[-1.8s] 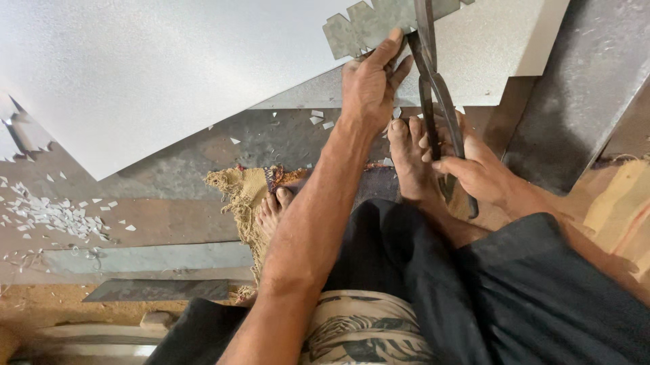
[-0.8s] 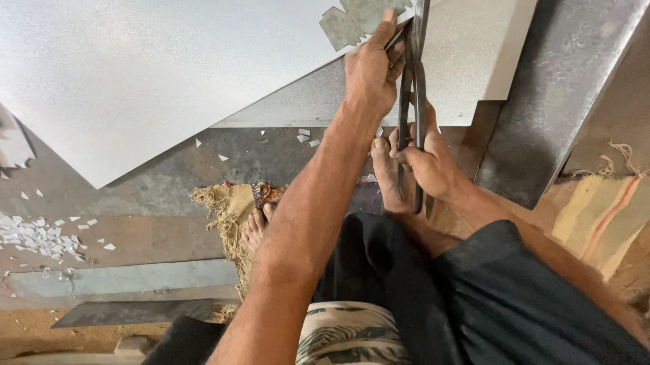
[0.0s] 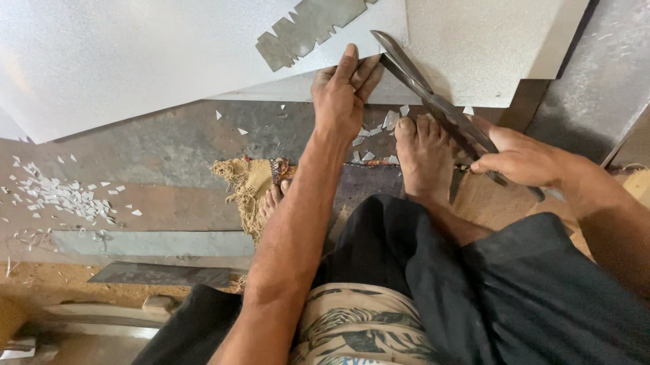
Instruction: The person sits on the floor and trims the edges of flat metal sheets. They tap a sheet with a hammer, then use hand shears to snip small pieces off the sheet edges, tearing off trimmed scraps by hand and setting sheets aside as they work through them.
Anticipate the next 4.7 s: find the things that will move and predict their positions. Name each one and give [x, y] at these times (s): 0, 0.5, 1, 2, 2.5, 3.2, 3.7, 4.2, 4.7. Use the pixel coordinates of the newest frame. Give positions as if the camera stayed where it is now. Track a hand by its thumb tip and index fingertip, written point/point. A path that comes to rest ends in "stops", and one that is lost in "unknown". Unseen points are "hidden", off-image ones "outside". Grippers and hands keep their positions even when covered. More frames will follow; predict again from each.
long dark hand shears: [442, 105] [442, 93] [444, 92] [434, 60] [457, 8] outside [468, 24] [447, 93] [434, 85]
notched grey-green metal template: [313, 23] [307, 32] [305, 35] outside outside outside outside [251, 61] [248, 66]
large silver metal sheet: [168, 43] [154, 62] [178, 57] outside outside outside outside [150, 99] [161, 119]
left hand: [349, 50]/[353, 56] [354, 52]/[361, 58] [354, 49]/[363, 55] [376, 13]/[393, 22] outside outside outside [250, 83]/[265, 89] [252, 84]/[265, 92]
right hand: [468, 166]/[461, 125] [462, 145]/[452, 109] [475, 140]/[461, 104] [428, 134]/[411, 120] [427, 96]/[412, 64] [411, 59]/[407, 51] [456, 120]/[454, 67] [485, 139]/[471, 117] [465, 133]/[451, 116]

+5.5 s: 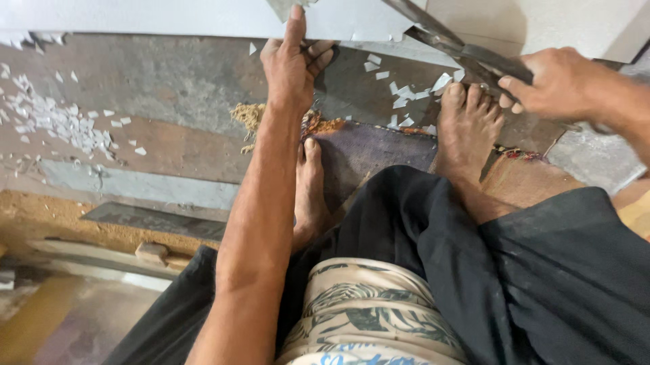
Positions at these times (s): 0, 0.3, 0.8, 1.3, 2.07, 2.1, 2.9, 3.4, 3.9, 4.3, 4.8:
long dark hand shears: [474, 57] [506, 68] [519, 113] [527, 81] [563, 91] [560, 86] [536, 75] [536, 75] [536, 75] [552, 72] [546, 136]
notched grey-green metal template: [285, 6] outside outside outside [376, 52] [373, 61] [369, 90] stops
large silver metal sheet: [183, 16] outside outside outside outside outside outside outside outside outside outside
large silver metal sheet: [543, 20] [543, 20] [543, 20] [543, 20] [543, 20] [543, 20] [543, 20] [543, 20] [543, 20] [543, 20] outside
left hand: [295, 14]/[306, 26] outside/[367, 15] outside outside [407, 119]/[441, 64] [390, 121]/[424, 70] outside outside/[36, 14] outside outside outside
right hand: [506, 88]/[511, 101] [505, 142]/[495, 119] [510, 166]/[503, 174] [521, 130]/[527, 126] [559, 76]/[569, 53] [552, 62]/[561, 35] outside outside [323, 8]/[322, 4] [539, 71]/[591, 46] [539, 129]/[571, 116]

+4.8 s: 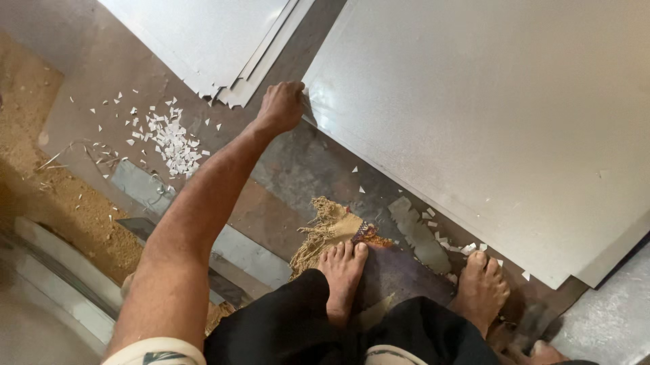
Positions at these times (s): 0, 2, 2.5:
long dark hand shears: [528, 330] [525, 344] [525, 344]
large silver metal sheet: [498, 106] [398, 171] [447, 156]
right hand: [521, 322]/[545, 322] [590, 283]/[592, 276] [474, 267]/[477, 275]

